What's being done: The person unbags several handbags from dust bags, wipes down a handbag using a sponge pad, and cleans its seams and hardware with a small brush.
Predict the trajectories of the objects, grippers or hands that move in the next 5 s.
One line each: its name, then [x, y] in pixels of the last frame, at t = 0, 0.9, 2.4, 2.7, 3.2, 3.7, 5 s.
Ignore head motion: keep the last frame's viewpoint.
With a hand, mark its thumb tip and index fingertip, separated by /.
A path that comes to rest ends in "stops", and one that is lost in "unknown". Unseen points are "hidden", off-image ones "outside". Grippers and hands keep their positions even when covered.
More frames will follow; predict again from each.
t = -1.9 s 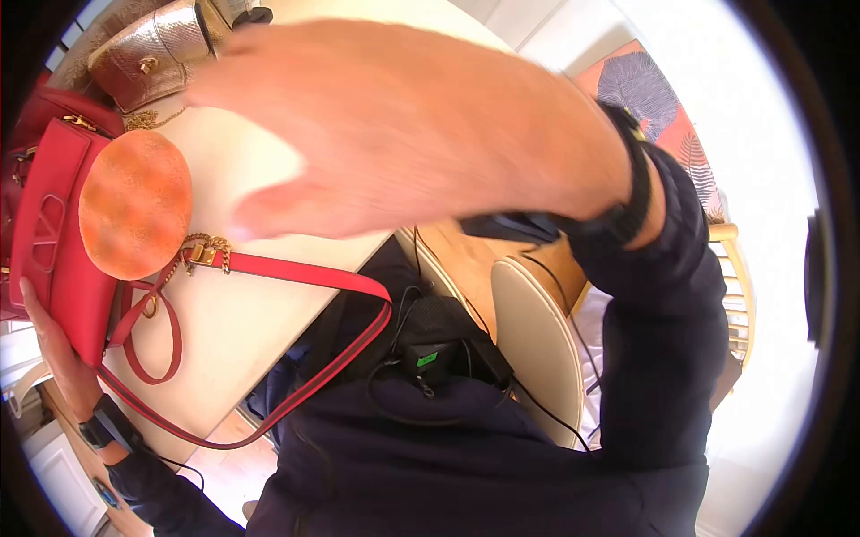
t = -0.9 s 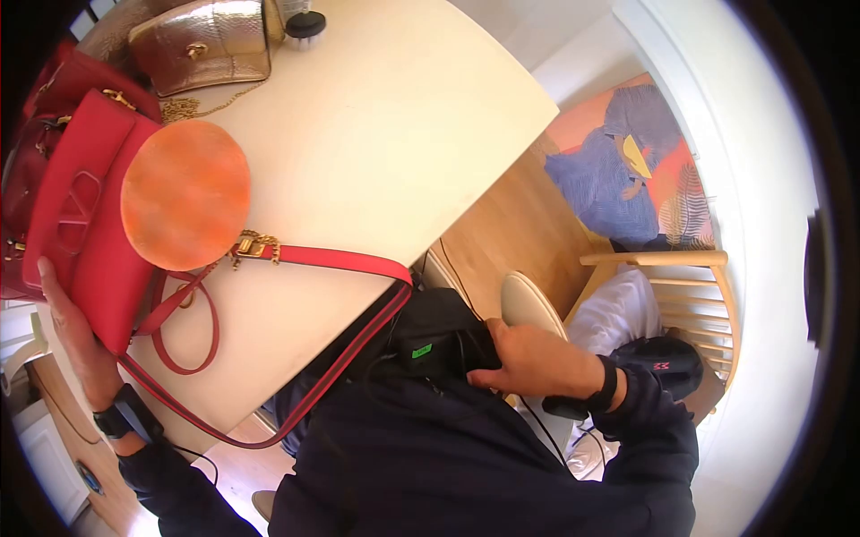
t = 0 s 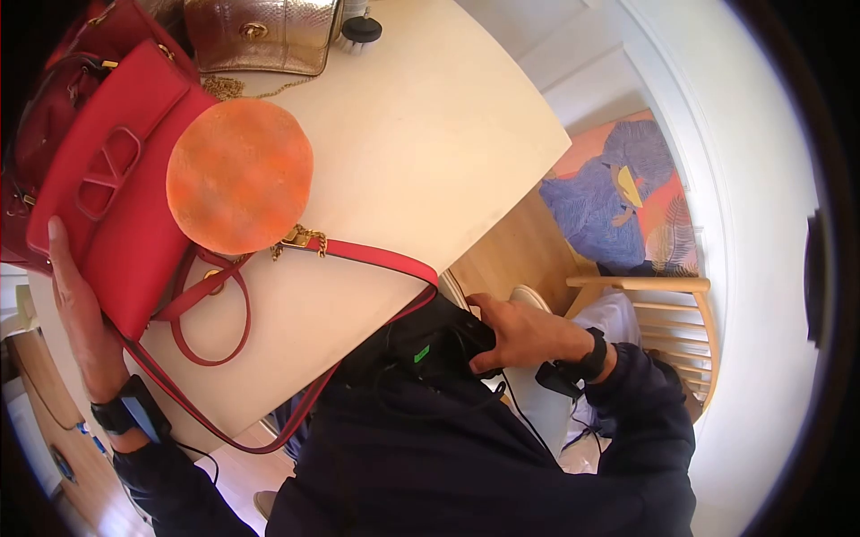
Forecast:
left hand: [58, 239]/[70, 217] [58, 245]/[62, 215] [49, 229]/[66, 211] [74, 260]/[53, 215] [56, 250]/[49, 215] [42, 237]/[50, 221] [56, 246]/[54, 205]
right hand: [477, 368]/[473, 301] [435, 356]/[460, 319] [455, 382]/[425, 354] [474, 374]/[448, 334] [489, 336]/[469, 318] [490, 328]/[476, 316] [497, 404]/[484, 365]

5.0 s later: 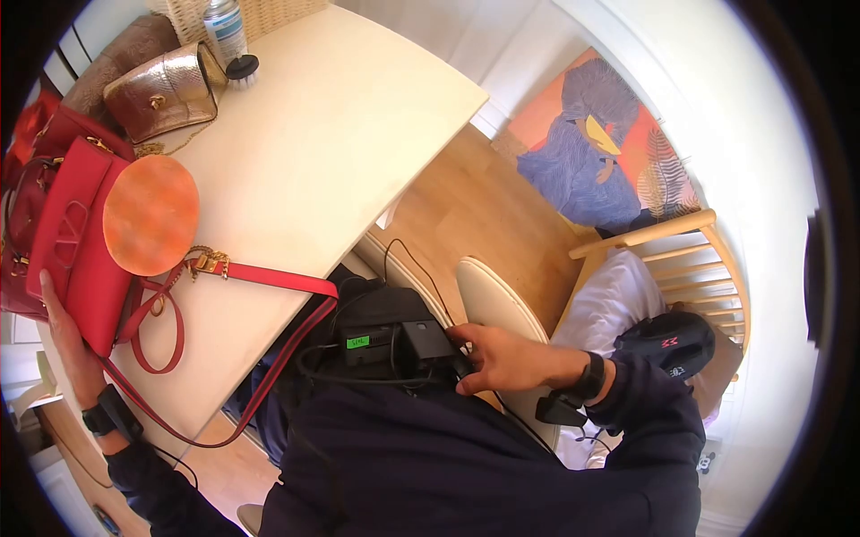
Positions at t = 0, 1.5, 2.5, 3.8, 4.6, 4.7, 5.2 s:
left hand: [52, 294]/[49, 267] [53, 293]/[47, 266] [293, 350]/[300, 315] [418, 317]/[410, 318] [42, 298]/[36, 263] unknown
right hand: [457, 392]/[444, 351] [459, 374]/[438, 318] [458, 372]/[444, 318] [453, 335]/[444, 300] [410, 236]/[399, 203] [355, 216]/[346, 183] [185, 280]/[131, 165]

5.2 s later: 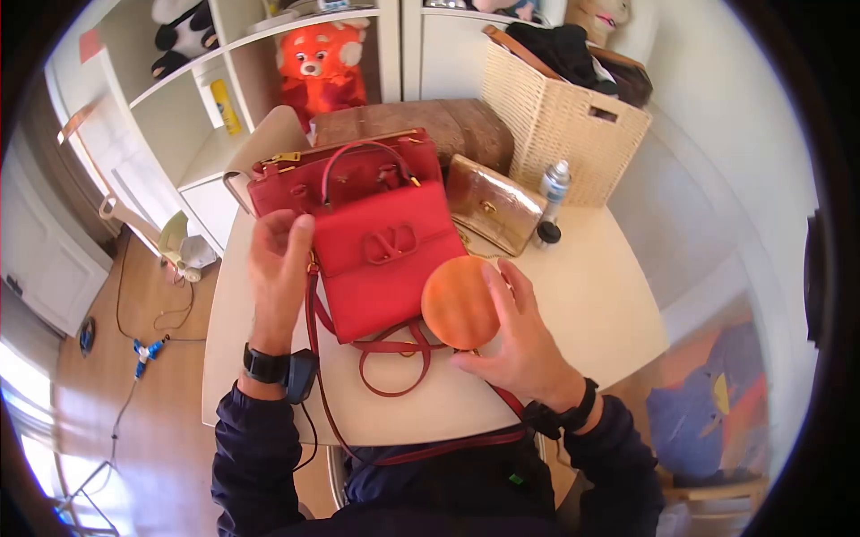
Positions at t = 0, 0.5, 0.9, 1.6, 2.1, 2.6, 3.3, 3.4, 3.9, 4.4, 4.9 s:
round orange sponge pad: [464, 303] [447, 294] [446, 294] [399, 309] [356, 312] [417, 299] [425, 300] [430, 298] [448, 292] [431, 233] [444, 226]
left hand: [303, 220]/[293, 217] [338, 233]/[309, 216] [337, 229]/[318, 231] [338, 231]/[327, 240] stops
right hand: [459, 360]/[489, 264] [433, 344]/[447, 253] [432, 338]/[445, 253] [397, 348]/[384, 283] [362, 344]/[352, 285] [405, 334]/[405, 276] [416, 334]/[413, 279] [422, 327]/[423, 273] [448, 320]/[442, 271] [440, 258]/[428, 213] [456, 249]/[439, 204]

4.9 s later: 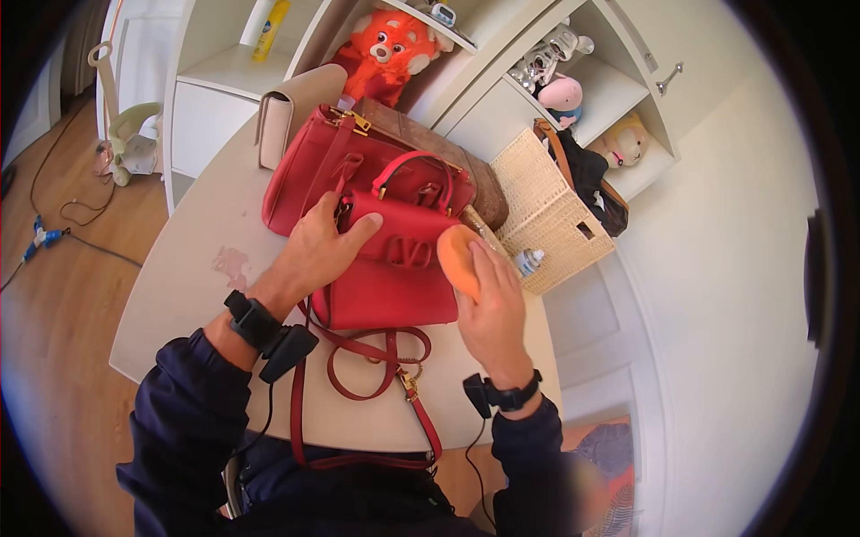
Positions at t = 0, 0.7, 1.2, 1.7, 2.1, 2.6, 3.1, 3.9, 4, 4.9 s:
red handbag with V logo: [390, 263] [351, 294] [395, 259] [384, 260] [384, 260] [398, 264] [400, 269] [402, 267] [405, 267] [396, 274]
round orange sponge pad: [461, 262] [366, 242] [350, 301] [404, 307] [399, 305] [396, 309] [420, 320] [364, 342] [377, 343] [504, 340]
left hand: [376, 215]/[342, 218] [324, 171]/[350, 205] [357, 190]/[356, 215] [370, 217]/[353, 222] [370, 214]/[354, 221] [374, 213]/[364, 219] [375, 212]/[367, 218] [369, 209]/[364, 216] [373, 209]/[369, 215] [371, 238]/[368, 208]
right hand: [467, 286]/[476, 244] [377, 277]/[377, 222] [361, 336]/[355, 283] [410, 333]/[407, 291] [400, 331]/[405, 285] [399, 342]/[402, 294] [417, 351]/[427, 306] [364, 378]/[375, 329] [373, 380]/[385, 331] [501, 366]/[511, 340]

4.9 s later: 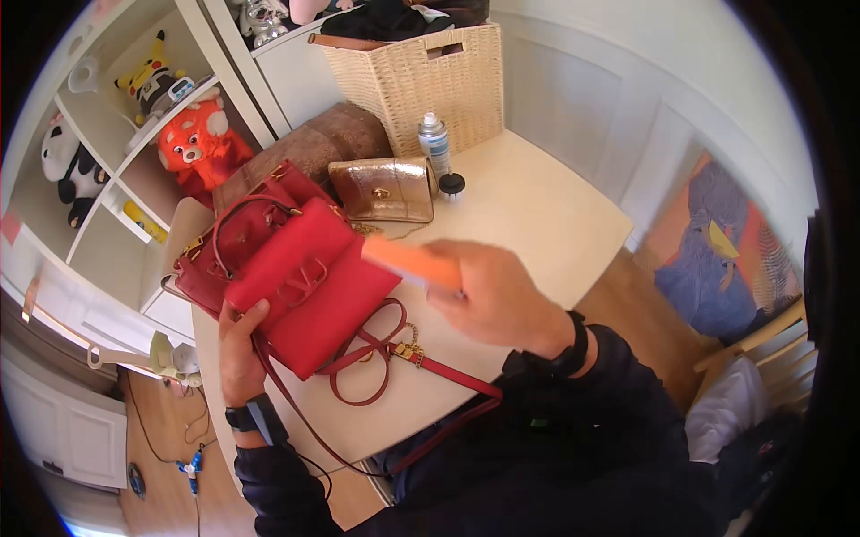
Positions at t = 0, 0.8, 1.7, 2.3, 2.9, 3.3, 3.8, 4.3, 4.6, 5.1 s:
red handbag with V logo: [314, 289] [310, 295] [314, 318] [316, 318] [313, 328] stops
round orange sponge pad: [411, 263] [397, 246] [417, 270] [418, 292] [436, 310] [437, 307] [410, 344] [402, 348] [400, 345] [402, 341]
left hand: [259, 301]/[252, 276] [254, 329]/[241, 282] [255, 342]/[244, 292] [256, 353]/[249, 305] [258, 356]/[247, 317] [262, 368]/[248, 327] [265, 367]/[251, 325] [263, 367]/[250, 319] [260, 369]/[252, 316] [262, 360]/[255, 316]
right hand: [433, 287]/[422, 254] [412, 264]/[401, 236] [435, 292]/[413, 268] [437, 303]/[421, 283] [468, 316]/[445, 299] [470, 318]/[446, 301] [429, 352]/[401, 329] [408, 353]/[390, 334] [410, 351]/[393, 326] [412, 349]/[402, 328]

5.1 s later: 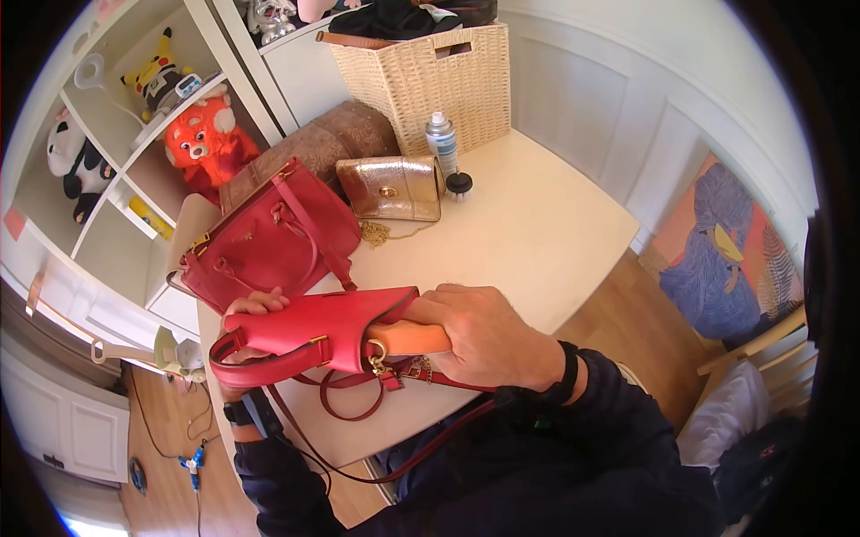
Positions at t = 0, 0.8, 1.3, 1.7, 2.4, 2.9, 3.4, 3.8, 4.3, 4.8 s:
red handbag with V logo: [320, 328] [321, 324] [332, 328] [321, 330] [330, 326] [328, 322] [295, 302] [325, 325] [313, 329] [314, 329]
round orange sponge pad: [408, 338] [422, 314] [448, 279] [400, 341] [412, 309] [385, 320] [324, 334] [294, 250] [351, 208] [389, 283]
left hand: [268, 355]/[261, 312] [258, 329]/[263, 310] [267, 357]/[259, 317] [261, 350]/[267, 311] [278, 314]/[268, 279] [275, 309]/[262, 284] [237, 289]/[260, 277] [236, 288]/[259, 278] [220, 299]/[236, 280] [222, 299]/[238, 280]
right hand: [418, 347]/[408, 325] [455, 319]/[440, 303] [473, 297]/[472, 273] [441, 353]/[420, 327] [450, 327]/[424, 298] [429, 343]/[390, 308] [377, 352]/[322, 316] [330, 254]/[290, 234] [371, 242]/[362, 224] [397, 325]/[383, 286]

